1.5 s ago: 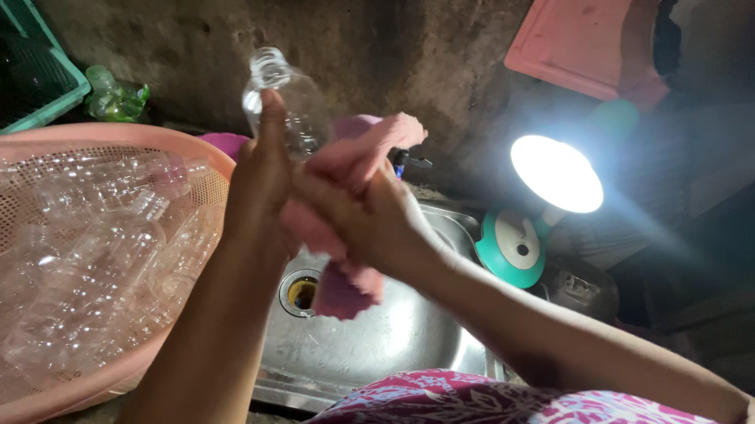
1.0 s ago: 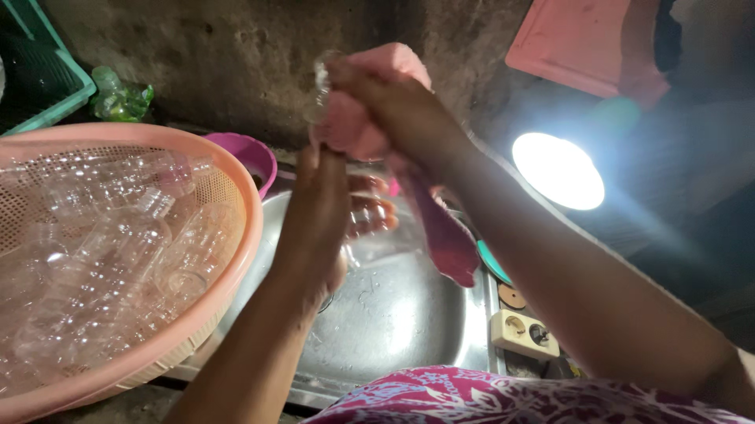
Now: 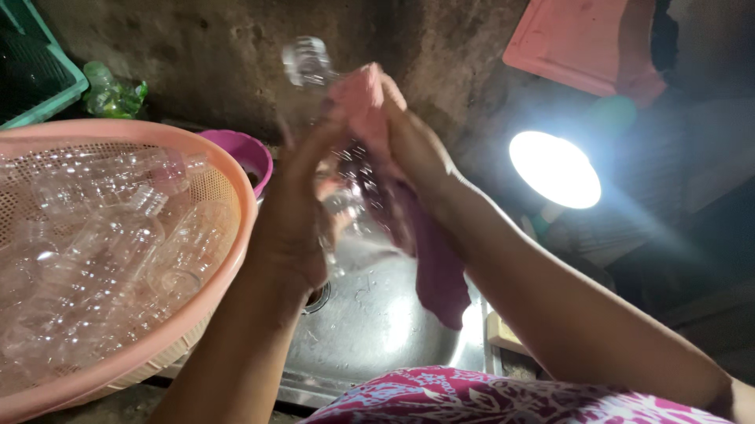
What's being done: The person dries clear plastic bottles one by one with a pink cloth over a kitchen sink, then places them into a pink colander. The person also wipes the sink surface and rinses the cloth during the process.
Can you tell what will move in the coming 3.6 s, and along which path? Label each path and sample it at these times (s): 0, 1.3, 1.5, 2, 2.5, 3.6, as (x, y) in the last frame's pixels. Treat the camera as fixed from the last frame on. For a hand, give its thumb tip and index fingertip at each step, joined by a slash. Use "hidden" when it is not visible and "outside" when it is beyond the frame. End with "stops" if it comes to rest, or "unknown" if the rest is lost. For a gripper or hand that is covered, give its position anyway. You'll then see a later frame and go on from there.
pink cloth: (395, 183) (338, 184) (347, 181) (352, 174) (306, 199) (336, 193)
clear plastic bottle: (336, 159) (271, 166) (280, 185) (185, 147) (202, 207) (190, 253)
left hand: (335, 122)/(316, 100) (243, 123)/(275, 127) (249, 149)/(291, 153) (161, 91)/(165, 125) (231, 189)/(162, 141) (248, 195)/(210, 165)
right hand: (383, 89)/(347, 109) (300, 201)/(315, 172) (310, 184)/(323, 174) (351, 108)/(339, 145) (295, 155)/(283, 179) (330, 136)/(321, 122)

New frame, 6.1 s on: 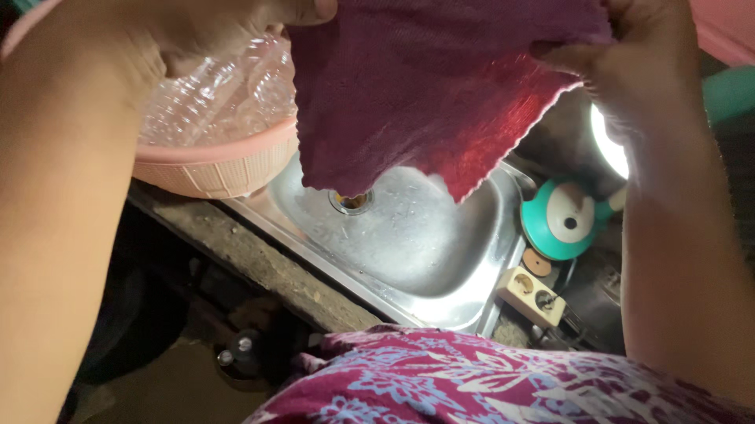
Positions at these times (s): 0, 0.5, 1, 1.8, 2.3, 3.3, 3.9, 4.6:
pink cloth: (425, 82) (397, 32) outside (107, 41) (151, 42) outside outside outside
left hand: (318, 19)/(305, 5) outside outside outside outside outside outside outside
right hand: (539, 52)/(546, 6) (523, 10)/outside outside (254, 30)/(271, 13) (255, 10)/outside outside outside outside

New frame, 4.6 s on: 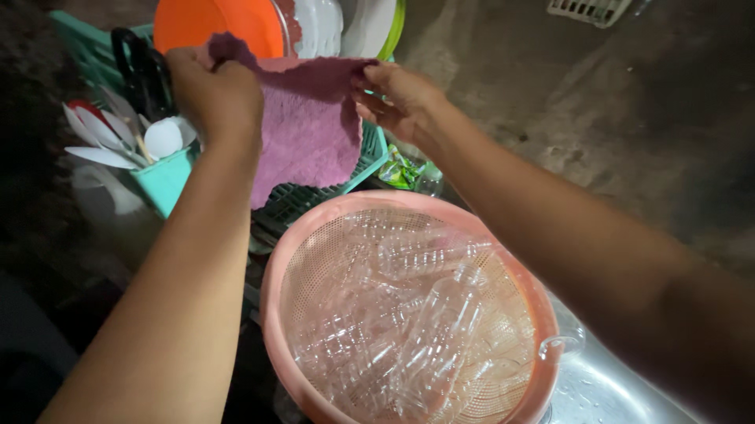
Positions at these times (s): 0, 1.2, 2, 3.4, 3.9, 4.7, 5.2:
pink cloth: (301, 118) (276, 162) stops
clear plastic bottle: (336, 339) (336, 339) (336, 339) (336, 339) (336, 339) (345, 320) (334, 294)
clear plastic bottle: (431, 253) (431, 253) (414, 288) (415, 269) (403, 277) (408, 279) (420, 252)
left hand: (221, 69)/(210, 60) (382, 251)/(374, 226) (368, 326)/(359, 266) (397, 265)/(384, 239) (396, 224)/(394, 231) (360, 297)/(325, 273) (368, 264)/(334, 231)
right hand: (369, 71)/(361, 66) (409, 238)/(397, 228) (456, 348)/(456, 277) (420, 327)/(465, 289) (394, 317)/(442, 233) (409, 324)/(423, 257) (436, 275)/(475, 217)

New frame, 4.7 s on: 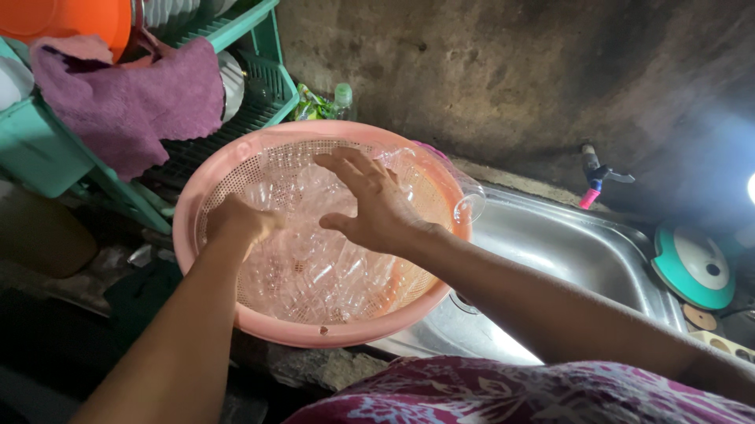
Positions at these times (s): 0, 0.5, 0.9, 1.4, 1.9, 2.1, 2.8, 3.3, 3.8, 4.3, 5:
clear plastic bottle: (265, 241) (236, 215) (197, 195) (213, 210) (222, 211) (226, 213) (236, 235) (238, 249) (254, 266) (246, 264) (271, 271)
clear plastic bottle: (330, 194) (333, 166) (340, 170) (326, 179) (331, 182) (332, 184) (279, 226) (261, 247) (301, 263) (299, 272) (319, 258)
left hand: (284, 222)/(243, 211) (276, 186)/(232, 164) (248, 269)/(244, 227) (233, 281)/(248, 237) (230, 273)/(235, 240) (228, 259)/(228, 230) (250, 207)/(254, 182) (267, 158)/(266, 170) (275, 213)/(264, 213) (262, 215)/(260, 212) (287, 213)/(273, 212)
right hand: (326, 226)/(320, 159) (337, 172)/(357, 105) (336, 180)/(353, 112) (316, 195)/(338, 128) (324, 197)/(345, 135) (324, 203)/(343, 142) (275, 232)/(292, 178) (258, 269)/(264, 216) (341, 277)/(293, 245) (332, 285)/(296, 226) (321, 275)/(325, 194)

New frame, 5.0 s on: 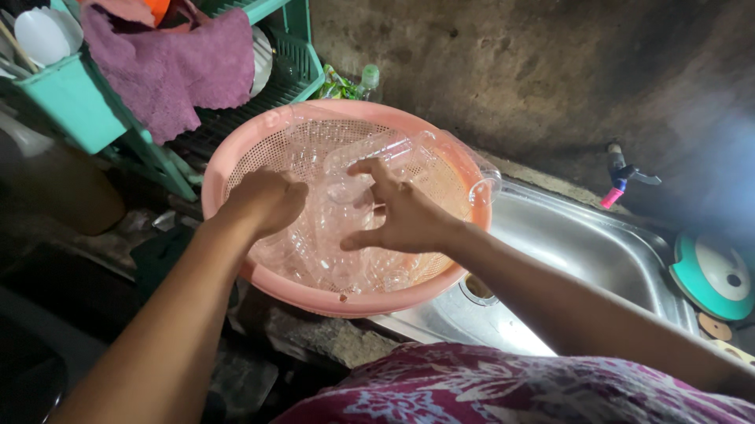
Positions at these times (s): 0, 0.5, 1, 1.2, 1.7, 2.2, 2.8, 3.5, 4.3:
clear plastic bottle: (289, 241) (293, 246) (294, 239) (290, 247) (290, 253) (290, 258) (261, 225) stops
clear plastic bottle: (344, 224) (338, 240) (342, 239) (340, 244) (347, 242) (346, 248) (338, 256) stops
clear plastic bottle: (304, 147) (304, 147) (304, 147) (290, 145) (285, 151) (281, 105) (307, 111) (335, 107) (309, 99)
left hand: (309, 187)/(295, 186) (352, 208)/(303, 211) (353, 198)/(311, 218) (350, 201)/(307, 204) (359, 205)/(307, 193) (362, 207)/(309, 196) (273, 114)/(286, 116) (299, 128)/(292, 148) (289, 178)/(268, 155)
right hand: (340, 246)/(350, 170) (355, 245)/(350, 180) (332, 138)/(330, 122) (313, 150)/(308, 123) (306, 155)/(271, 114) (295, 91)/(319, 45) (300, 141)/(329, 97) (327, 143)/(366, 107) (306, 103)/(340, 68)

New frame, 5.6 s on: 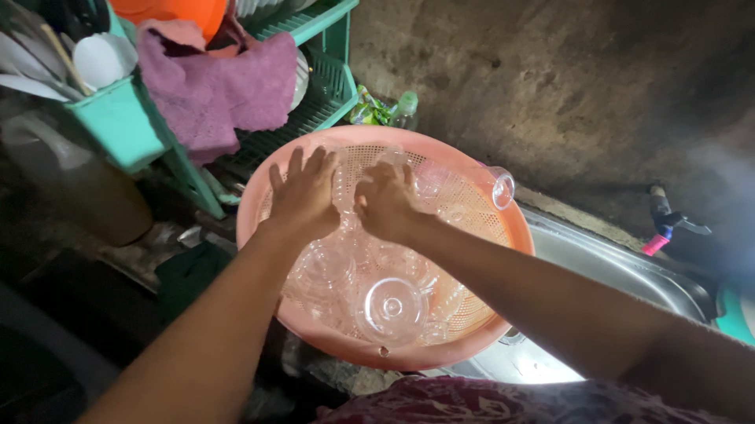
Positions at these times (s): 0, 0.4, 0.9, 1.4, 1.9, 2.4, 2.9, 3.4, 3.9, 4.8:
clear plastic bottle: (387, 177) (390, 179) (390, 179) (397, 177) (403, 175) (410, 165) (407, 154) (423, 153) (418, 143) (418, 143)
left hand: (325, 205)/(333, 151) (330, 210)/(329, 151) (328, 210)/(328, 153) (320, 209)/(323, 153) (337, 210)/(326, 151) (346, 209)/(337, 180) (356, 205)/(343, 181) (361, 204)/(358, 157) (354, 191)/(352, 169) (351, 240)/(348, 233)
right hand: (357, 207)/(359, 192) (360, 273)/(342, 236) (349, 241)/(342, 230) (360, 226)/(356, 180) (365, 164)/(375, 137) (374, 146)/(404, 141) (389, 152)/(399, 125) (423, 144)/(427, 115) (381, 240)/(374, 217) (385, 265)/(366, 256)

